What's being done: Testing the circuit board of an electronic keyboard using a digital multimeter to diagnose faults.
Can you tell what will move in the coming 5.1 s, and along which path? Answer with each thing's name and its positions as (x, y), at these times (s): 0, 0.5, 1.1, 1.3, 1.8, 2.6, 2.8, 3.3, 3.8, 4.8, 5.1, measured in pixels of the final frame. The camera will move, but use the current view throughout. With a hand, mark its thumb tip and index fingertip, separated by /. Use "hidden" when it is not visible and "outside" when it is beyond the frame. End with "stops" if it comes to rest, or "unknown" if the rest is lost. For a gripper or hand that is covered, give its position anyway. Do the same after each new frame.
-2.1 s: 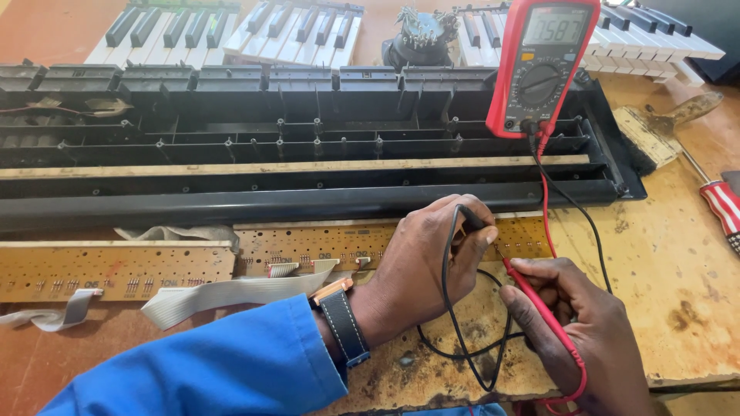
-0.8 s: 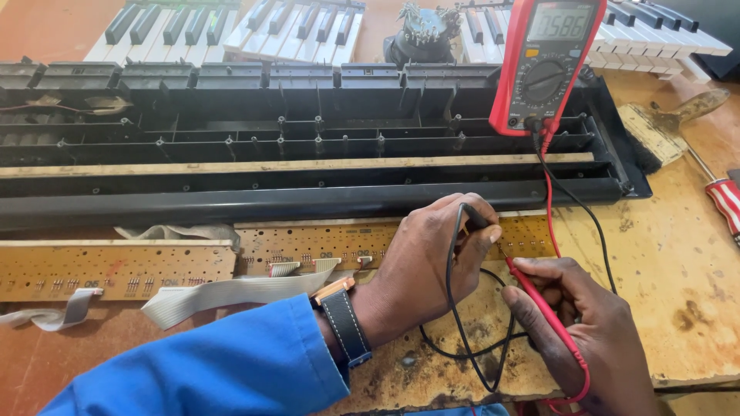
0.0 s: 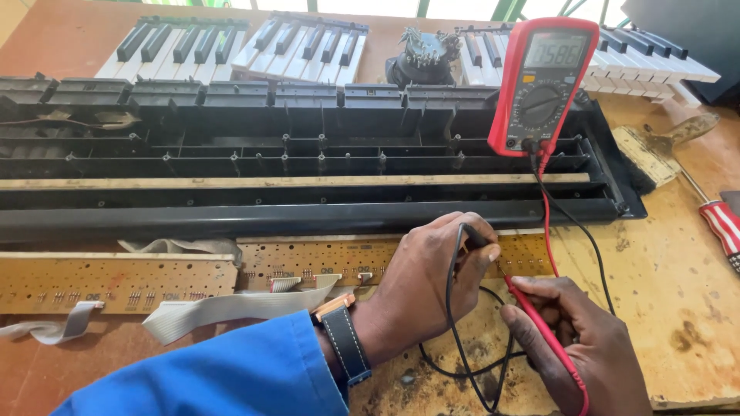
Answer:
black multimeter probe: (475, 236) (475, 239) (476, 238) (475, 236) (454, 240) (460, 243) stops

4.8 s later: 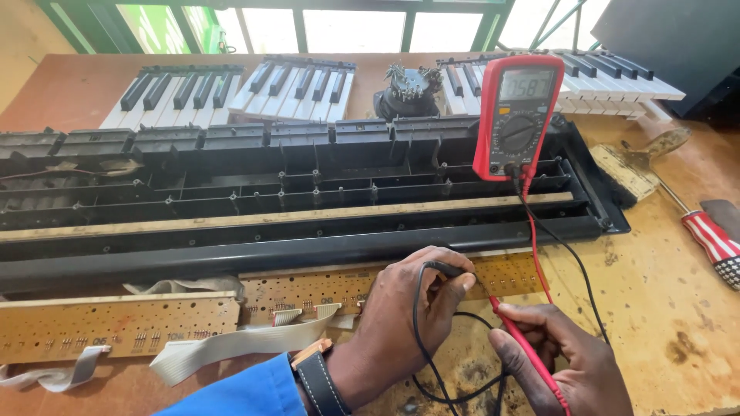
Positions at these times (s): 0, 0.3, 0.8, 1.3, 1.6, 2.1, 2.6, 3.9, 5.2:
red multimeter probe: (524, 343) (524, 347) (526, 356) (530, 359) (532, 361) (544, 347) (542, 351) stops
black multimeter probe: (449, 269) (447, 270) (466, 280) (610, 301) (456, 298) (462, 274) stops
left hand: (468, 276)/(471, 277) (467, 275)/(471, 279) (481, 281)/(485, 282) (603, 299)/(616, 279) (476, 299)/(480, 293) (479, 277)/(480, 286) (480, 279)/(482, 281) (476, 284)/(479, 289) (475, 282)/(481, 289)
right hand: (495, 339)/(494, 315) (495, 336)/(494, 316) (506, 345)/(508, 320) unknown

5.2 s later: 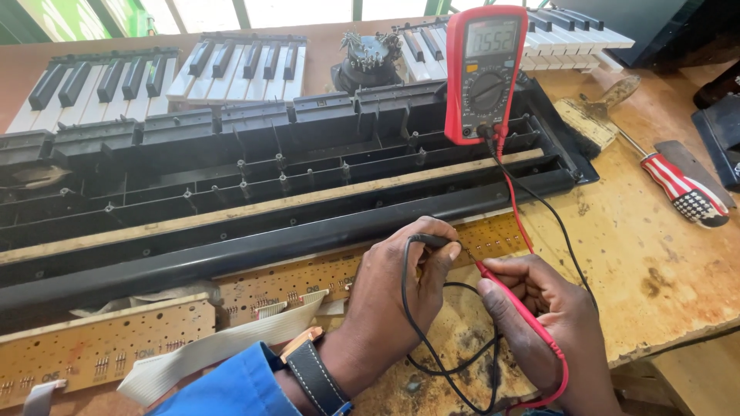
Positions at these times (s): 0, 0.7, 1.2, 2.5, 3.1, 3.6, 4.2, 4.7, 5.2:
left hand: (450, 244)/(457, 250) (451, 241)/(450, 251) stops

